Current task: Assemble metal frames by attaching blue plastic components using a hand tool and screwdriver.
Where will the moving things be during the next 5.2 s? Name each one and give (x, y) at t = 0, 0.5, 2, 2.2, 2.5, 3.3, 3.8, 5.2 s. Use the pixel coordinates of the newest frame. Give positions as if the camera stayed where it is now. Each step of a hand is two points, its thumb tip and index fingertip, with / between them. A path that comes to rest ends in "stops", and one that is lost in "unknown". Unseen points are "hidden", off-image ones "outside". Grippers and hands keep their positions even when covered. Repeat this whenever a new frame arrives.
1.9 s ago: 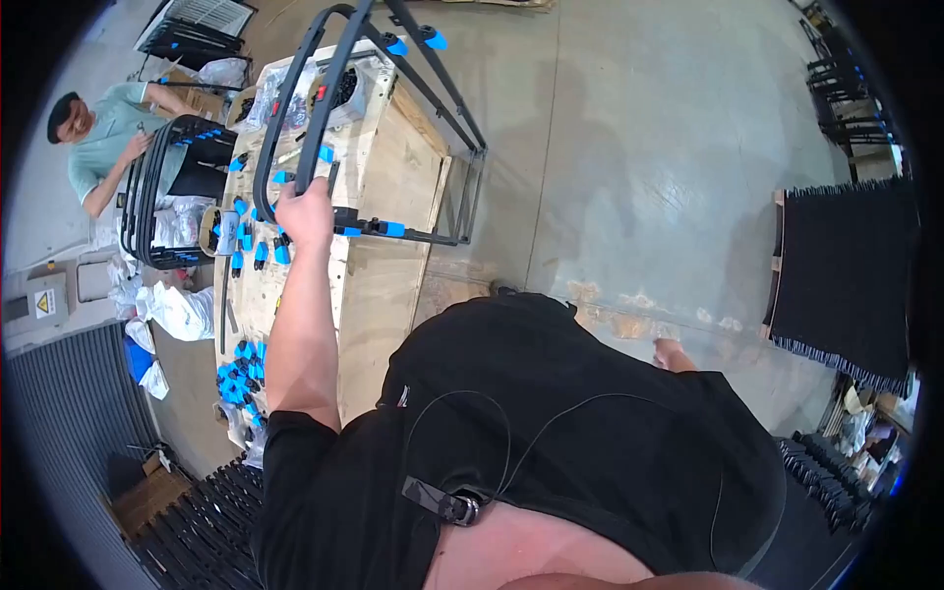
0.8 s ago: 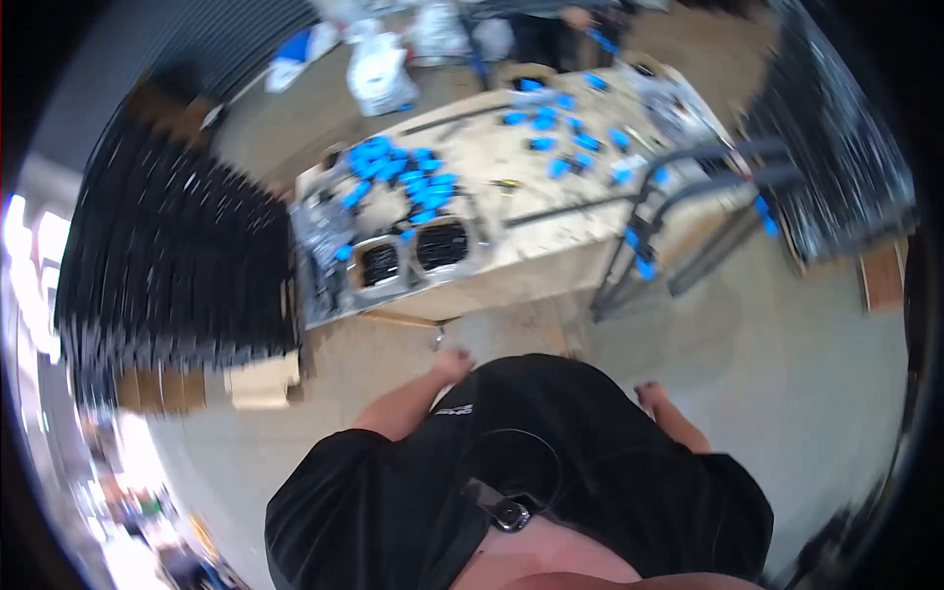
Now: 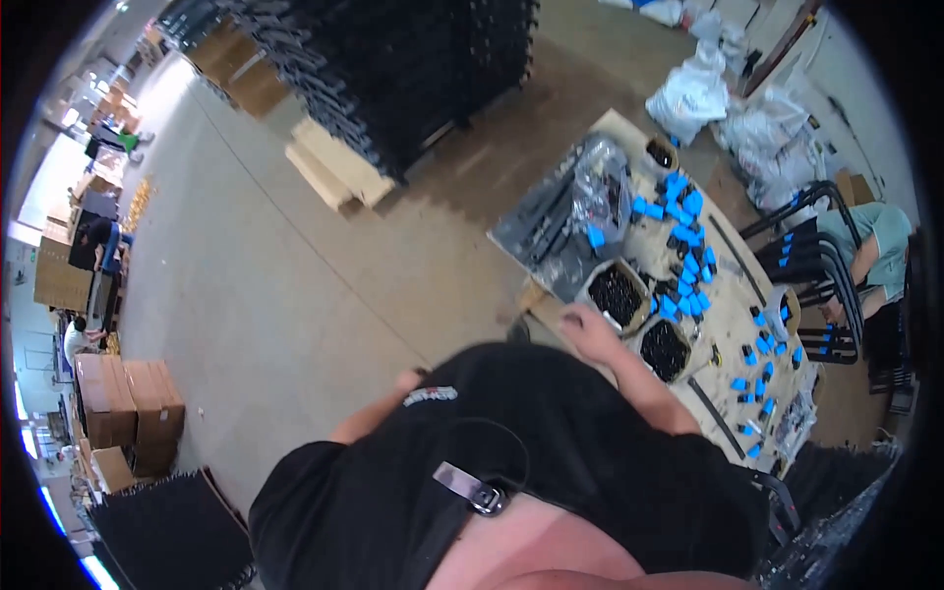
left hand: (426, 372)/(421, 370) (371, 326)/(371, 334) unknown
right hand: (563, 328)/(564, 321) (494, 211)/(494, 212) unknown

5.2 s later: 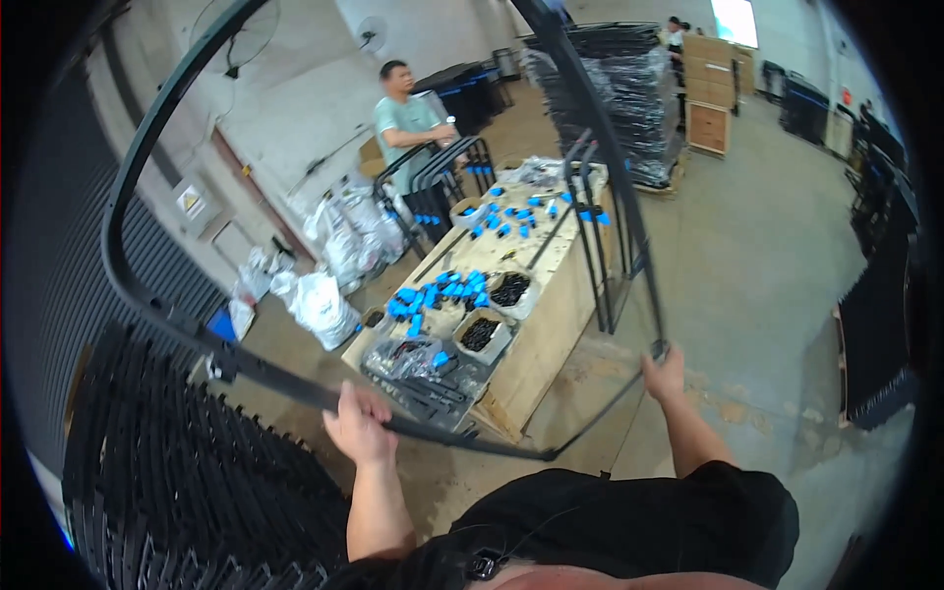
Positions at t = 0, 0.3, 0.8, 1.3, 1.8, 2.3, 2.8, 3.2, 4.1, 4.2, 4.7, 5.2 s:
black U-shaped metal frame: (155, 125) (525, 224) (482, 325) (494, 361) (518, 375) (504, 359) (459, 307) (471, 297) (477, 301) (478, 302) (480, 312) (479, 318)
left hand: (345, 382)/(355, 400) (432, 464)/(422, 467) (436, 487)/(426, 485) (449, 453)/(443, 452) (493, 439)/(481, 443) (492, 449)/(489, 456) (419, 335)/(413, 345) (429, 337)/(427, 355) (443, 320)/(444, 341) (444, 319)/(444, 339) (437, 327)/(437, 344) (430, 333)/(431, 348)
right hand: (650, 359)/(671, 348) (685, 254)/(705, 213) (605, 299)/(598, 289) (562, 265)/(552, 251) (548, 278)/(543, 264) (528, 283)/(523, 271) (491, 270)/(485, 258) (496, 244)/(502, 249) (533, 297)/(534, 296) (516, 297)/(515, 296) (508, 299)/(509, 300) (496, 286)/(495, 291)

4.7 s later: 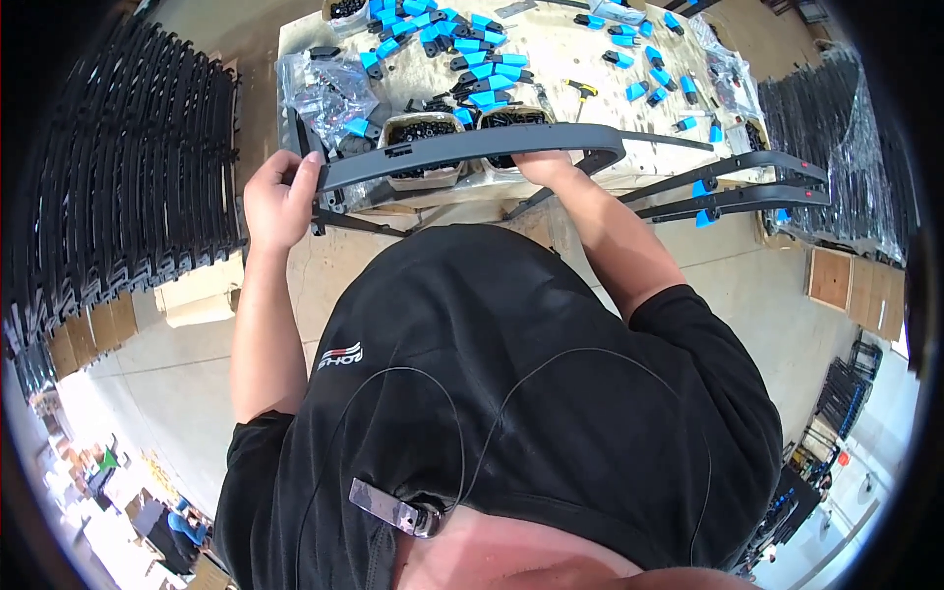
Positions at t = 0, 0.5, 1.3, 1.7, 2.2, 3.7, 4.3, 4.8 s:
black U-shaped metal frame: (435, 149) (432, 146) (428, 144) (433, 143) (433, 141) (454, 146) stops
handful of black bolts: hidden hidden hidden hidden (518, 155) (501, 191) (496, 199) (494, 198)
left hand: (318, 157)/(307, 173) (305, 155)/(299, 170) (310, 155)/(303, 168) (314, 152)/(305, 166) (307, 155)/(302, 168) (499, 217)/(507, 179) (489, 211)/(493, 193) (490, 185)/(493, 176)
right hand: (513, 144)/(516, 141) (518, 115)/(512, 116) (516, 133)/(512, 127) (515, 138)/(516, 141) (518, 125)/(514, 126) (505, 137)/(477, 165) (498, 148)/(454, 169) (491, 170)/(480, 192)

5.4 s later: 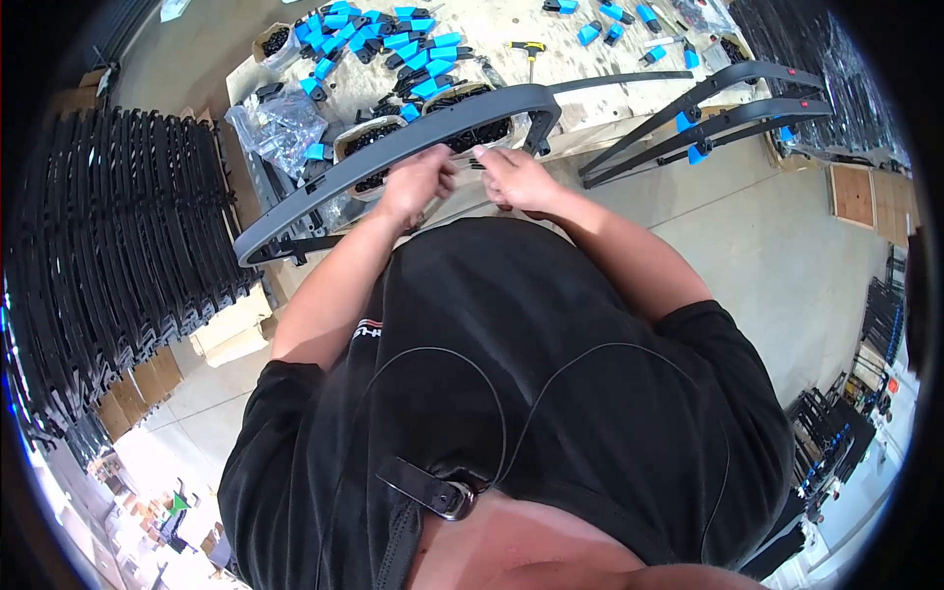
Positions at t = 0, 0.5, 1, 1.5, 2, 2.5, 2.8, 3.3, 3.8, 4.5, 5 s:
handful of black bolts: (481, 165) (604, 198) (605, 197) (595, 209) (531, 195) (502, 190) (565, 199) (622, 207) (617, 202) (619, 221) (573, 204)
blue and black plastic fitting: hidden hidden hidden hidden hidden hidden hidden hidden (432, 80) (435, 71) (337, 133)
left hand: (444, 153)/(452, 163) (389, 163)/(388, 152) (374, 150)/(369, 143) (370, 149)/(373, 155) (363, 154)/(371, 156) (470, 179)/(462, 161) (425, 110)/(417, 107) (443, 98)/(415, 102) (448, 94)/(426, 97) (450, 85)/(423, 74) (338, 139)/(344, 144)
right hand: (479, 149)/(485, 176) (601, 184)/(600, 203) (604, 183)/(596, 194) (593, 190)/(587, 202) (525, 179)/(514, 185) (498, 173)/(484, 183) (562, 186)/(551, 190) (619, 190)/(610, 193) (613, 186)/(605, 190) (618, 205)/(609, 208) (570, 188)/(559, 191)

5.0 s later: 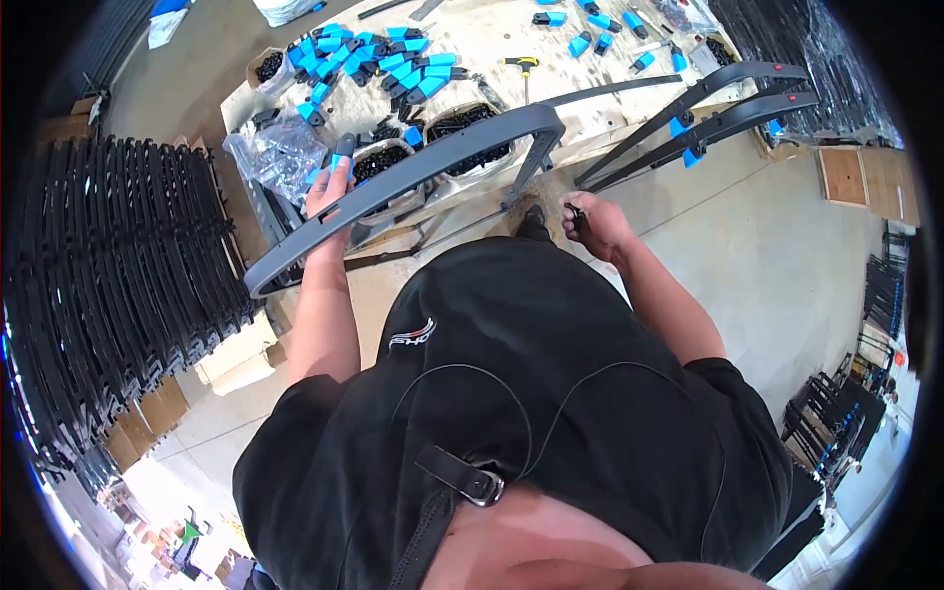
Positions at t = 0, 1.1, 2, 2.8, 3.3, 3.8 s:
handful of black bolts: (577, 217) (565, 179) (563, 170) (559, 182) (577, 183) (573, 182)
blue and black plastic fitting: (341, 156) (549, 201) (537, 180) (537, 183) (561, 162) (561, 162)
left hand: (342, 163)/(348, 168) (557, 203)/(553, 187) (548, 187)/(538, 176) (546, 188)/(539, 181) (574, 197)/(565, 187) (575, 197)/(565, 186)
right hand: (573, 201)/(563, 205) (563, 165)/(548, 167) (550, 154)/(544, 160) (538, 161)/(546, 177) (577, 135)/(551, 172) (563, 150)/(549, 173)

